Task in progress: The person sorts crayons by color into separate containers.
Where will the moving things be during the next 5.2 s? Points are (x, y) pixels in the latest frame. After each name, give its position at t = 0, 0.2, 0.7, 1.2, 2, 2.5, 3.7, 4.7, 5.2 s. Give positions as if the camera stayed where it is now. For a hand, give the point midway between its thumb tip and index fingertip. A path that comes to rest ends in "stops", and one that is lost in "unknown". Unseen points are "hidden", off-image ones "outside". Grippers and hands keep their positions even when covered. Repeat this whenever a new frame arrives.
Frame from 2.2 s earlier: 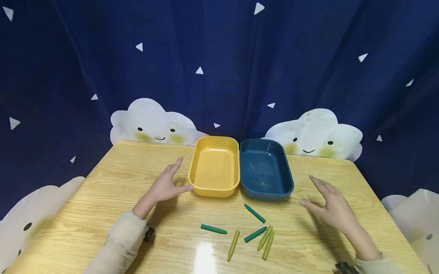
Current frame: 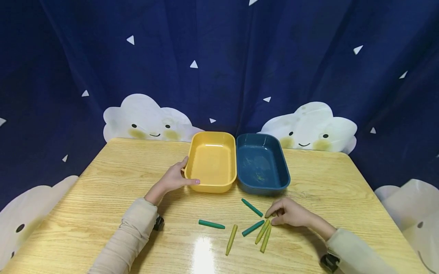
yellow crayon: (263, 231) (263, 232) (263, 229) (265, 221) (259, 193) (252, 176) (229, 146) (209, 140) (204, 146)
right hand: (269, 220) (269, 221) (272, 221) (275, 212) (269, 186) (264, 168) (240, 140) (218, 134) (211, 139)

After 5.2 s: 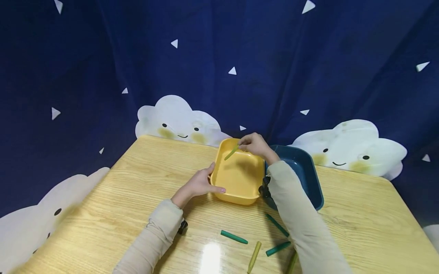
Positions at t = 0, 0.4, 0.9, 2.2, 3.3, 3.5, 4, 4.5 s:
yellow crayon: (232, 152) (233, 162) stops
right hand: (240, 147) (239, 148) (245, 147) (273, 172) (295, 217) (298, 227) (301, 241) (301, 248)

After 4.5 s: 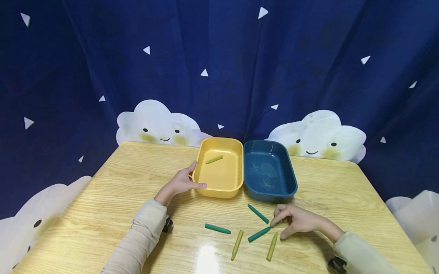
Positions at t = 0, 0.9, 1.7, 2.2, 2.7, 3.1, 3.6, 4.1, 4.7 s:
yellow crayon: (272, 247) (272, 247) (272, 244) (271, 236) (268, 223) (261, 210) (255, 194) (248, 179) (237, 161)
right hand: (277, 231) (279, 236) (280, 232) (280, 225) (277, 214) (271, 202) (265, 186) (258, 170) (245, 152)

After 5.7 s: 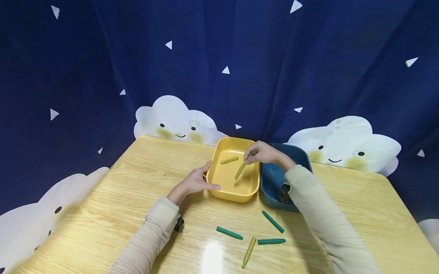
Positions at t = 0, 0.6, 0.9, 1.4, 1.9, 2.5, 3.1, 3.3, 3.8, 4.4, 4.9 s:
yellow crayon: (249, 253) (249, 253) (249, 253) (249, 253) (249, 253) (249, 253) (249, 253) (249, 253) (250, 251) (250, 245) (251, 235)
right hand: (247, 162) (247, 162) (252, 164) (262, 177) (265, 193) (263, 211) (255, 235) (253, 239) (255, 243) (257, 235) (258, 227)

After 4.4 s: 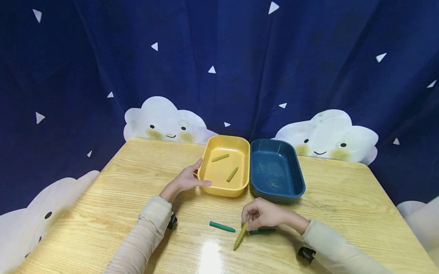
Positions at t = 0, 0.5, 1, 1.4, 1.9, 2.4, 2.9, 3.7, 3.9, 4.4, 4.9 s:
yellow crayon: (241, 236) (241, 226) (239, 207) (238, 188) (233, 169) (229, 165) (228, 175) stops
right hand: (247, 227) (248, 219) (246, 201) (245, 182) (240, 161) (232, 160) (232, 160) (247, 175) (252, 180) (268, 187) (289, 183)

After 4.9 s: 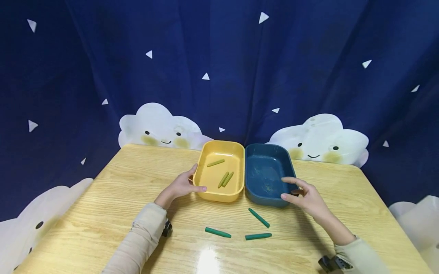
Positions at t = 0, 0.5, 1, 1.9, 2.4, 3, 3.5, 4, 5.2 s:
green crayon: (218, 232) (218, 232) (218, 232) (218, 232) (219, 233) (221, 224) (227, 207) (234, 187) (259, 171)
left hand: (203, 176) (202, 174) (191, 176) (216, 216) (217, 233) (217, 225) (223, 208) (231, 189) (257, 169)

